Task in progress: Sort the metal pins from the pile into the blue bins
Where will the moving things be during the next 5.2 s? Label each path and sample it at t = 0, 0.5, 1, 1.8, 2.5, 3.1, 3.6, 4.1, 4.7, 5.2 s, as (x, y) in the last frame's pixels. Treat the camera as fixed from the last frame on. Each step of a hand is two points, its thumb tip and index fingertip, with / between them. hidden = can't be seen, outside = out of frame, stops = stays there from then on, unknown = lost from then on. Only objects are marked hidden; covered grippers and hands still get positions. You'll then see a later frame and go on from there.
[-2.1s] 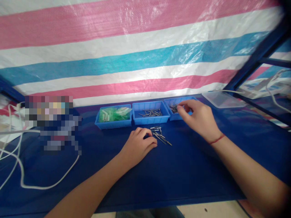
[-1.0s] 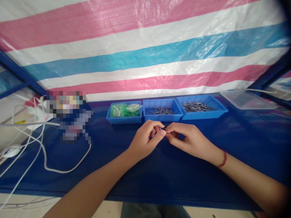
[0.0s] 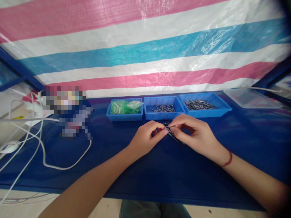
metal pin: (168, 128) (175, 111) hidden hidden hidden hidden hidden hidden hidden hidden
metal pin: hidden hidden hidden (168, 126) (168, 128) (196, 97) hidden hidden hidden hidden
left hand: (168, 132)/(166, 133) (165, 129)/(166, 130) (163, 137)/(161, 136) (168, 132)/(168, 131) (167, 131)/(167, 130) (171, 142)/(175, 136) (170, 144)/(175, 141) (165, 136)/(165, 138) (164, 131)/(166, 132) (166, 130)/(166, 130)
right hand: (172, 129)/(171, 129) (181, 116)/(180, 119) (203, 100)/(201, 103) (172, 129)/(172, 130) (172, 130)/(170, 130) (202, 101)/(203, 102) (185, 113)/(184, 115) (177, 122)/(177, 126) (169, 135)/(170, 138) (170, 130)/(168, 131)

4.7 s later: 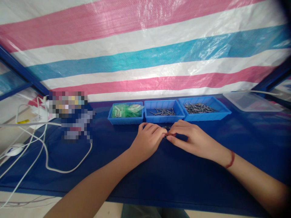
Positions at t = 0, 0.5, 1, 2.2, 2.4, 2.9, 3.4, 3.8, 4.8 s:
left hand: (164, 135)/(166, 136) (166, 134)/(166, 134) (170, 139)/(167, 138) (163, 137)/(166, 136) (163, 135)/(165, 134) (162, 132)/(167, 130) (164, 132)/(167, 128) (167, 135)/(169, 133) (164, 130)/(164, 130)
right hand: (169, 139)/(171, 142) (170, 133)/(168, 135) (170, 134)/(167, 134) (196, 108)/(196, 107) (189, 113)/(187, 113) (173, 131)/(169, 131) (169, 130)/(167, 130) stops

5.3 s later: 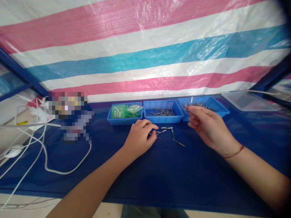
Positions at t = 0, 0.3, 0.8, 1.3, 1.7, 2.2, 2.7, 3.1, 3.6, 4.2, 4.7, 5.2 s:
metal pin: (191, 102) (187, 107) hidden hidden hidden hidden hidden hidden hidden hidden hidden hidden
metal pin: hidden hidden (163, 128) (164, 131) (167, 123) hidden hidden hidden hidden hidden hidden hidden
left hand: (155, 132)/(159, 129) (154, 135)/(155, 133) (159, 130)/(161, 130) (165, 136)/(165, 137) (161, 132)/(162, 130) (157, 134)/(156, 135) (163, 133)/(164, 132) (162, 131)/(162, 129) (162, 132)/(162, 132) (160, 136)/(160, 130) (159, 131)/(159, 132) (163, 132)/(164, 130)
right hand: (190, 108)/(187, 110) (195, 105)/(188, 108) (167, 133)/(165, 130) (167, 131)/(166, 132) (169, 128)/(169, 130) (200, 105)/(196, 105) (166, 131)/(165, 134) (166, 134)/(163, 136) (168, 132)/(168, 132) (197, 104)/(197, 103) (173, 126)/(172, 125) (166, 132)/(166, 135)

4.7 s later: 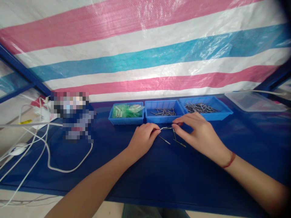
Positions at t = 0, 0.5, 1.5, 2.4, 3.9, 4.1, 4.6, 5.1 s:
metal pin: (165, 140) (165, 140) (165, 140) (165, 140) (165, 130) (165, 130) (168, 128) (190, 107)
left hand: (160, 131)/(160, 132) (164, 132)/(165, 130) (163, 131)/(164, 130) (163, 137)/(162, 139) (164, 129)/(163, 131) (163, 129)/(163, 130) (163, 131)/(163, 130) (167, 137)/(169, 134)
right hand: (174, 126)/(173, 125) (168, 132)/(167, 135) (167, 133)/(165, 132) unknown

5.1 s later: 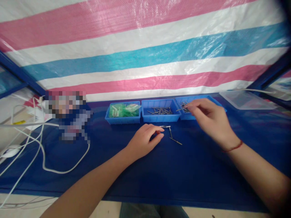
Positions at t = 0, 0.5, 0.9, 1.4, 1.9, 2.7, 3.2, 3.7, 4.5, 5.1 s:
metal pin: (176, 142) (176, 142) (172, 144) (165, 136) (162, 133) (163, 130) hidden hidden hidden hidden
metal pin: (165, 127) (165, 127) (165, 127) (165, 127) (165, 127) (165, 127) (165, 127) (166, 129) (161, 131) (159, 134)
metal pin: (170, 133) (170, 133) (170, 133) (170, 133) (170, 133) (170, 133) (170, 133) (170, 133) (177, 145) (183, 154)
left hand: (163, 136)/(165, 133) (163, 140)/(166, 133) (163, 140)/(165, 133) (164, 138)/(165, 136) (162, 133)/(162, 132) (162, 133)/(162, 132) (172, 152)/(171, 133) (167, 143)/(167, 133) (156, 134)/(160, 131) (159, 136)/(159, 134)
right hand: (189, 107)/(186, 111) (187, 115)/(188, 119) (175, 144)/(178, 148) (164, 138)/(165, 142) (163, 137)/(163, 142) (165, 132)/(166, 134) (197, 103)/(196, 105) (178, 118)/(176, 119) (166, 131)/(166, 134) (163, 134)/(161, 136)

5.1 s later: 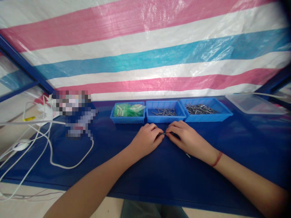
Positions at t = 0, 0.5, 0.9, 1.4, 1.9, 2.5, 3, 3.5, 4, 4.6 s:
metal pin: (164, 134) (164, 130) (165, 130) (165, 130) (166, 123) hidden hidden hidden hidden hidden
metal pin: (187, 154) (181, 153) stops
left hand: (163, 136)/(163, 135) (163, 132)/(163, 134) (167, 134)/(166, 134) (168, 135)/(167, 134) (167, 134)/(165, 129) (164, 136)/(164, 136) (163, 131)/(163, 133) (164, 129)/(163, 125) (164, 130)/(165, 129) (165, 132)/(166, 131)
right hand: (168, 134)/(166, 136) (169, 131)/(166, 132) (168, 131)/(167, 131) (169, 132)/(167, 131) (173, 126)/(171, 126) (208, 107)/(211, 108) (171, 134)/(169, 134) (170, 134)/(167, 137) (168, 134)/(165, 136) (171, 130)/(171, 130)

